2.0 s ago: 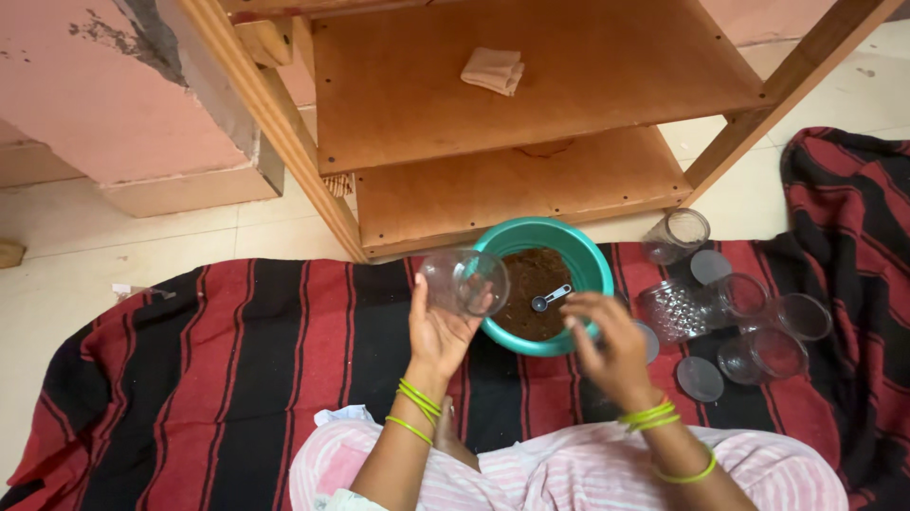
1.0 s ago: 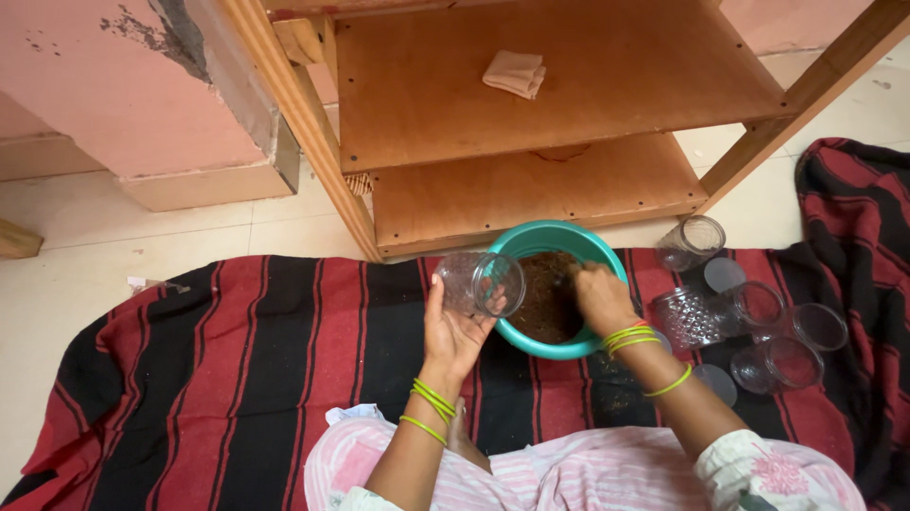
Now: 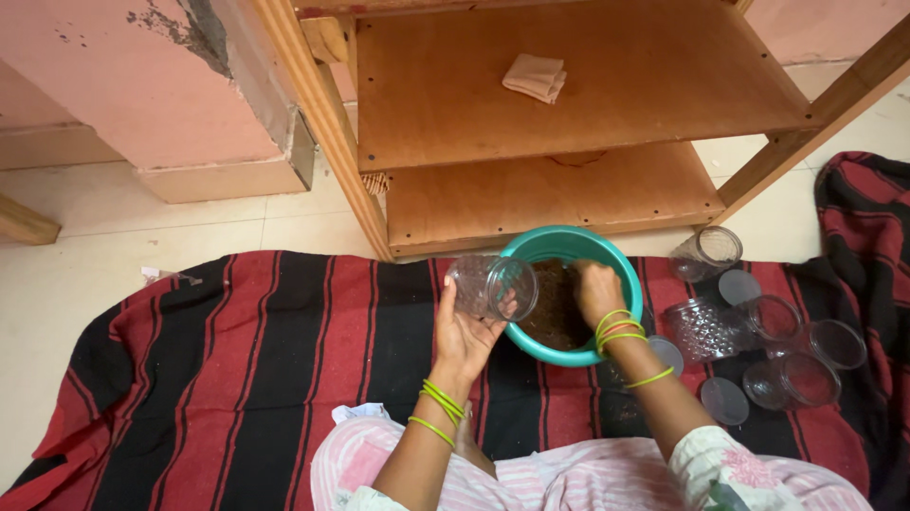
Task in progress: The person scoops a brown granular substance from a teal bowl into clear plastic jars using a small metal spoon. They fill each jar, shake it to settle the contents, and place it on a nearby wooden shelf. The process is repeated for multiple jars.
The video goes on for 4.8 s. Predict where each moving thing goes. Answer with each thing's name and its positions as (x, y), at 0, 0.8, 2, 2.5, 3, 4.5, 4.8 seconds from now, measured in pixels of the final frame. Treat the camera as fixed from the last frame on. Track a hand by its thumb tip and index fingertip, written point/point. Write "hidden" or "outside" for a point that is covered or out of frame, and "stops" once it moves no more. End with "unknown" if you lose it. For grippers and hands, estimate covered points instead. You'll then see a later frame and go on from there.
clear textured plastic jar: (492, 288) (491, 290) (488, 285) (489, 274) (504, 276) (474, 269) (479, 268)
small metal measuring spoon: (573, 284) (554, 300) (537, 309) (578, 273) (541, 275) (545, 306) (579, 271)
left hand: (445, 278)/(487, 274) (445, 279)/(485, 273) (437, 279)/(486, 277) (447, 278)/(472, 269) (457, 281)/(493, 272) (426, 280)/(472, 269) (433, 280)/(468, 269)
right hand: (583, 276)/(571, 265) (565, 300)/(556, 290) (553, 305)/(544, 301) (607, 275)/(595, 268) (580, 299)/(556, 277) (561, 302)/(550, 297) (603, 272)/(591, 263)

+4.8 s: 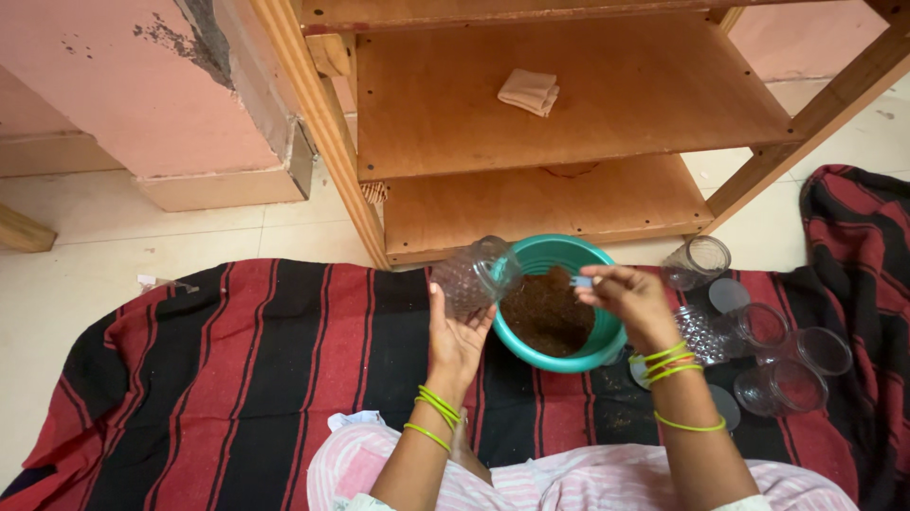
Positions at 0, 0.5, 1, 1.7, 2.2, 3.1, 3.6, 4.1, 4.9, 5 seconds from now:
clear textured plastic jar: (475, 277) (500, 279) (471, 279) (477, 282) (480, 277) stops
small metal measuring spoon: (573, 280) (536, 267) (540, 292) (536, 321) (569, 288) (561, 286) (538, 318) (538, 324) (567, 282) (572, 269)
left hand: (430, 288)/(464, 277) (456, 289)/(489, 280) (426, 292)/(474, 286) (431, 293)/(476, 287) (435, 291)/(472, 285) stops
right hand: (597, 280)/(585, 271) (574, 294)/(552, 268) (559, 292)/(546, 281) (544, 311)/(532, 312) (583, 283)/(571, 277) (581, 284)/(568, 273) (541, 315)/(528, 311) (545, 316)/(533, 317) (584, 277)/(572, 272) (597, 267)/(584, 260)

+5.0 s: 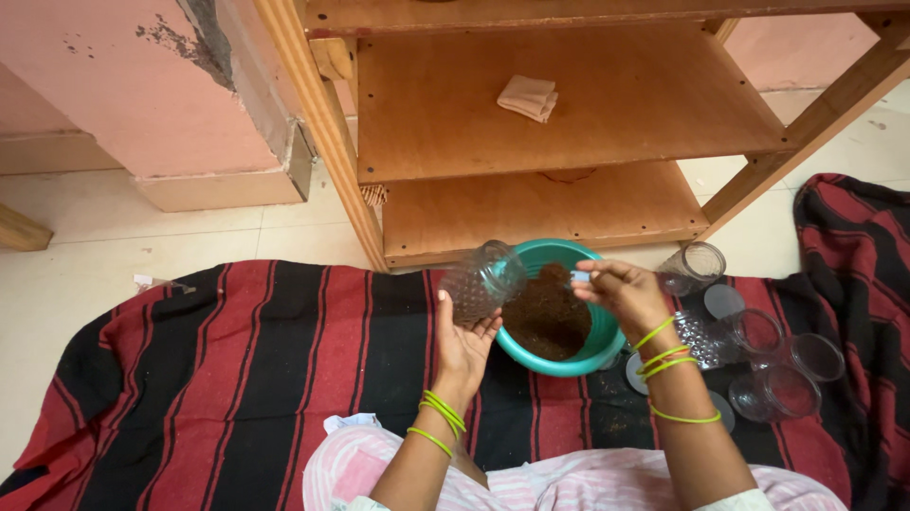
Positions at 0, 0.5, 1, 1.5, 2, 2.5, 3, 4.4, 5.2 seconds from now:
clear textured plastic jar: (482, 281) (498, 285) (483, 286) (483, 285) (484, 286) (488, 286) (503, 287) (481, 291) (501, 291)
small metal measuring spoon: (572, 275) (529, 271) (561, 330) (543, 332) (542, 322) (581, 261) (529, 265) (539, 328) (584, 258)
left hand: (438, 295)/(477, 292) (455, 297)/(494, 291) (438, 299)/(494, 298) (439, 298)/(494, 297) (438, 299)/(493, 297) (445, 298)/(484, 294) (459, 300)/(501, 294) (435, 304)/(493, 301) (455, 300)/(495, 296)
right hand: (596, 274)/(583, 267) (567, 295)/(539, 274) (575, 320)/(563, 314) (552, 322)/(539, 323) (556, 315)/(545, 313) (608, 260)/(595, 254) (567, 287)/(541, 267) (547, 319)/(535, 320) (610, 255)/(594, 249)

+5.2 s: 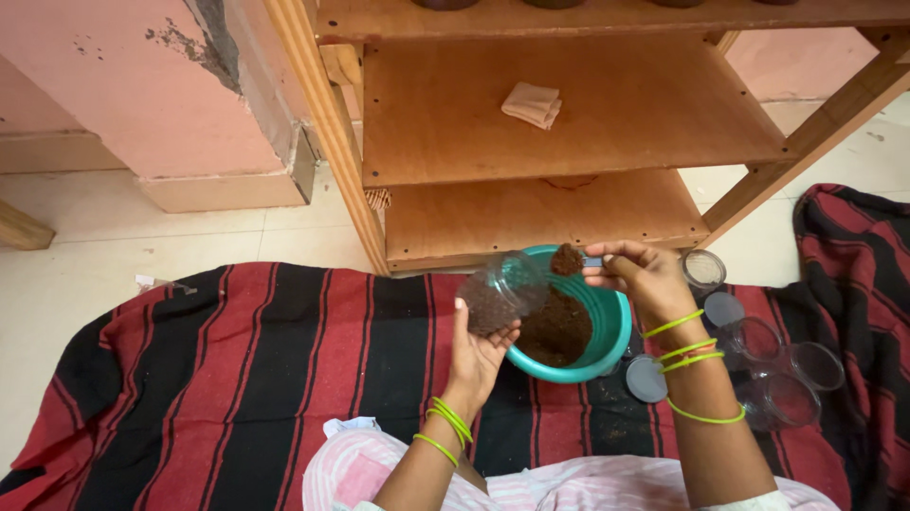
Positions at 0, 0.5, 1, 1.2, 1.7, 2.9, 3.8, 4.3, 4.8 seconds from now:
clear textured plastic jar: (502, 294) (510, 298) (483, 299) (490, 302) (489, 301) (488, 293) (488, 294) (488, 294) (496, 290)
small metal measuring spoon: (584, 261) (535, 286) (560, 322) (551, 334) (541, 340) (564, 258) (530, 328) (549, 332) (582, 286)
left hand: (456, 302)/(496, 299) (464, 309)/(505, 304) (437, 309)/(500, 306) (440, 308)/(496, 306) (440, 308)/(493, 307) (444, 304)/(501, 302) (441, 307)/(504, 307) (441, 306)/(503, 307) (450, 303)/(492, 302)
right hand: (611, 258)/(595, 253) (572, 299)/(547, 282) (575, 318)/(563, 310) (558, 331)/(542, 327) (548, 331)/(536, 333) (593, 269)/(580, 257) (533, 333)/(521, 325) (555, 324)/(543, 326) (599, 280)/(584, 276)

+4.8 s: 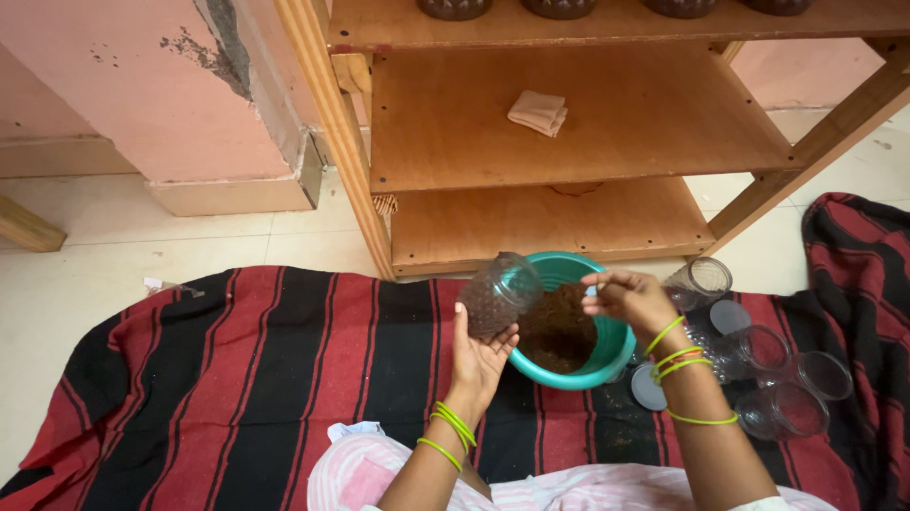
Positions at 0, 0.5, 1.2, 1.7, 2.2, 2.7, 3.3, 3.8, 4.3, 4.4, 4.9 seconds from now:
clear textured plastic jar: (500, 295) (519, 297) (501, 308) (460, 299) (488, 294) (504, 295) (503, 295) (503, 296) (504, 294) (502, 295) (513, 298)
small metal measuring spoon: (586, 291) (575, 261) (596, 265) (591, 296) (574, 318) (560, 333) (555, 341) (562, 358) (559, 340) (561, 333) (604, 261)
left hand: (455, 307)/(496, 307) (475, 309)/(512, 305) (454, 309)/(506, 305) (437, 310)/(493, 298) (442, 307)/(494, 302) (457, 304)/(507, 308) (456, 304)/(511, 309) (458, 304)/(515, 312) (457, 305)/(510, 310) (456, 305)/(507, 310) (465, 304)/(506, 304)
right hand: (602, 285)/(588, 282) (597, 263)/(583, 248) (627, 274)/(615, 262) (620, 305)/(608, 293) (593, 324)/(579, 311) (581, 351)/(563, 328) (573, 352)/(558, 333) (569, 360)/(554, 353) (571, 336)/(555, 333) (576, 330)/(560, 327) (629, 261)/(614, 250)

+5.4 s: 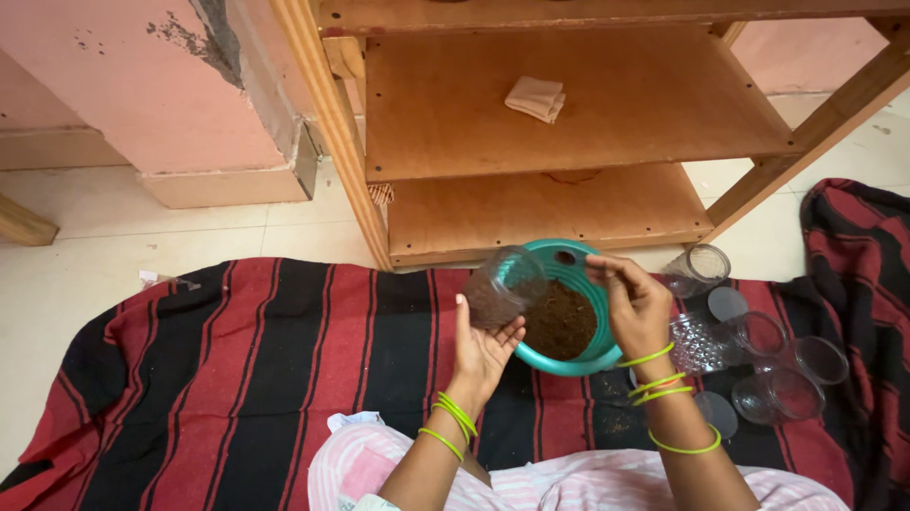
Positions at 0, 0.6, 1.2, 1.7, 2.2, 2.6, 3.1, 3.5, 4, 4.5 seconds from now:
small metal measuring spoon: (580, 261) (544, 326) (550, 331) (560, 311) (573, 296) (598, 266) (569, 272) (547, 278) (541, 297) (600, 294)
right hand: (608, 271)/(591, 260) (550, 324)/(533, 320) (559, 320)/(545, 325) (575, 306)/(562, 304) (592, 293)/(580, 289) (624, 267)/(610, 260) (595, 272)/(581, 262) (579, 287)/(560, 271) (573, 323)/(547, 295) (625, 301)/(619, 289)

